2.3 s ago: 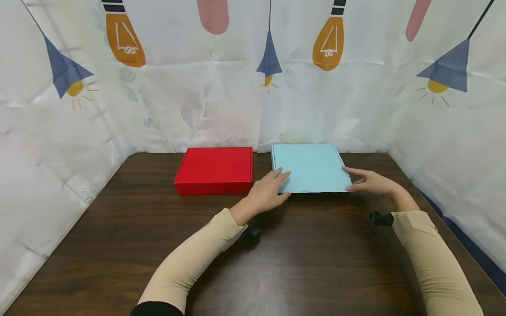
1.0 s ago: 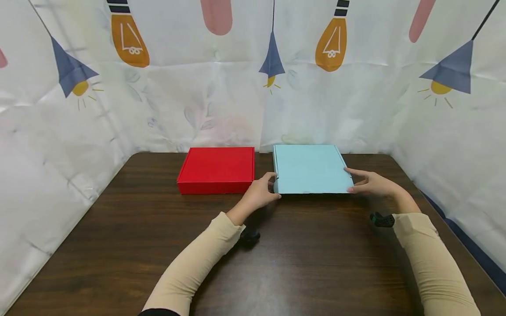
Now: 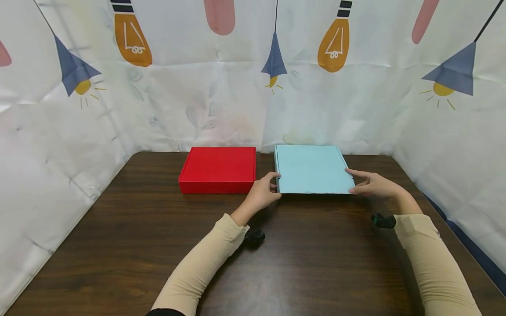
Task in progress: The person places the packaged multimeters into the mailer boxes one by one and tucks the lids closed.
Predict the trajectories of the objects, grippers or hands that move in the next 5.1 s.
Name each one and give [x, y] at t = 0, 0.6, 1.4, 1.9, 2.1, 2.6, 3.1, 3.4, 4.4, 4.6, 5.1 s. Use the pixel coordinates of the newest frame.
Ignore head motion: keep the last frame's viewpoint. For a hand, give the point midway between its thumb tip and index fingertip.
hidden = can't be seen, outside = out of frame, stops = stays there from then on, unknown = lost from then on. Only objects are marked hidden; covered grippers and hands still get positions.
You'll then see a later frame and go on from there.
left hand: [274, 186] [274, 185] [273, 181] [277, 178] [279, 177] [287, 177] [293, 176] unknown
right hand: [344, 180] [343, 180] [341, 180] [338, 180] [337, 179] [329, 177] [323, 180] [321, 179] stops

